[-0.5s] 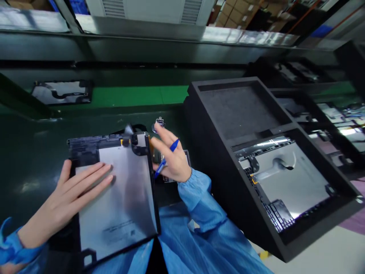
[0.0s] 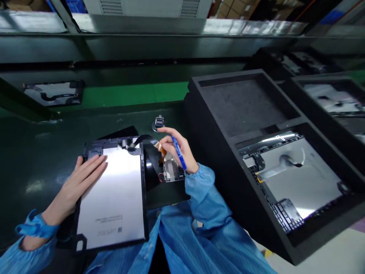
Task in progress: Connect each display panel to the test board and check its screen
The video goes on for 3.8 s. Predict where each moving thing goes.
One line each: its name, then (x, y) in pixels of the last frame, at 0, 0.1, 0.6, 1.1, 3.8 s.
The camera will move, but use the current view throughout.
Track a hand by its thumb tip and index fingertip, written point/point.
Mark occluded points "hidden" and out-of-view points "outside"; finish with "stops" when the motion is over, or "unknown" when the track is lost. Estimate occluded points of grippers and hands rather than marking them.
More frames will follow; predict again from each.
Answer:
display panel with silver back: (112, 194) (114, 185) (123, 175) (122, 175) hidden
blue pen: (179, 152) (185, 151) (169, 169) (166, 168) outside
orange flex cable: (161, 151) (165, 160) (155, 168) (153, 166) (235, 179)
left hand: (92, 180)/(103, 164) (96, 176)/(105, 160) (102, 169)/(114, 149) (142, 163)/(144, 166) (287, 76)/(302, 69)
right hand: (160, 144)/(157, 130) (165, 145)/(161, 134) (147, 177)/(146, 154) (148, 163)/(148, 162) outside

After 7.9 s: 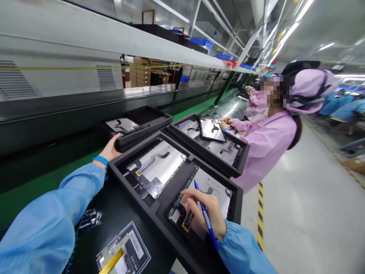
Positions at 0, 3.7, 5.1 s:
blue pen: (206, 215) outside outside
orange flex cable: (111, 263) (109, 272) outside
black foam tray: (137, 126) hidden (149, 206)
right hand: (188, 198)/(180, 194) outside outside

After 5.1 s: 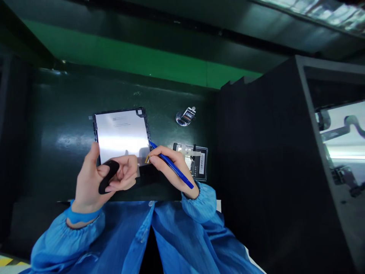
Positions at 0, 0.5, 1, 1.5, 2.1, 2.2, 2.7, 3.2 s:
display panel with silver back: (121, 141) (122, 140) (122, 140) (122, 139) (122, 140) (122, 140) (121, 142) (117, 150)
blue pen: (172, 165) (170, 168) (168, 168) (169, 168) (169, 168) (168, 169) (166, 169) (185, 188)
orange flex cable: (148, 159) (146, 164) (145, 165) (146, 165) (145, 166) (145, 167) (147, 166) (158, 148)
left hand: (99, 142)/(124, 180) (137, 161)/(139, 164) (138, 160)/(138, 164) (139, 162)/(138, 165) (140, 162)/(140, 166) (139, 162)/(141, 166) (139, 164)/(141, 167) (96, 159)/(99, 147)
right hand: (149, 157)/(147, 162) (147, 162)/(148, 168) (146, 163)/(147, 169) (147, 163)/(148, 169) (147, 164)/(148, 170) (146, 164)/(148, 170) (145, 166)/(147, 171) (171, 167)/(168, 162)

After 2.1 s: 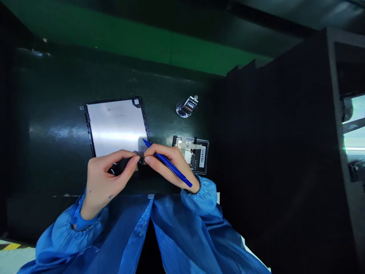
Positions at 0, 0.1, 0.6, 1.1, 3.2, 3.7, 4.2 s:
display panel with silver back: (116, 132) (116, 133) (115, 135) (112, 143) hidden hidden hidden
blue pen: (168, 164) (168, 164) (164, 165) (185, 187) (207, 164) (203, 161) (176, 197)
orange flex cable: (144, 160) (144, 160) (145, 160) (157, 140) (157, 140) (157, 140) hidden
left hand: (137, 157)/(137, 161) (136, 157)/(138, 161) (136, 159)/(138, 162) (88, 154)/(91, 140) unknown
right hand: (143, 159)/(146, 165) (143, 159)/(146, 165) (142, 161)/(144, 166) (171, 164)/(167, 157) (205, 146)/(200, 143) (201, 145)/(196, 141) (153, 180)/(150, 167)

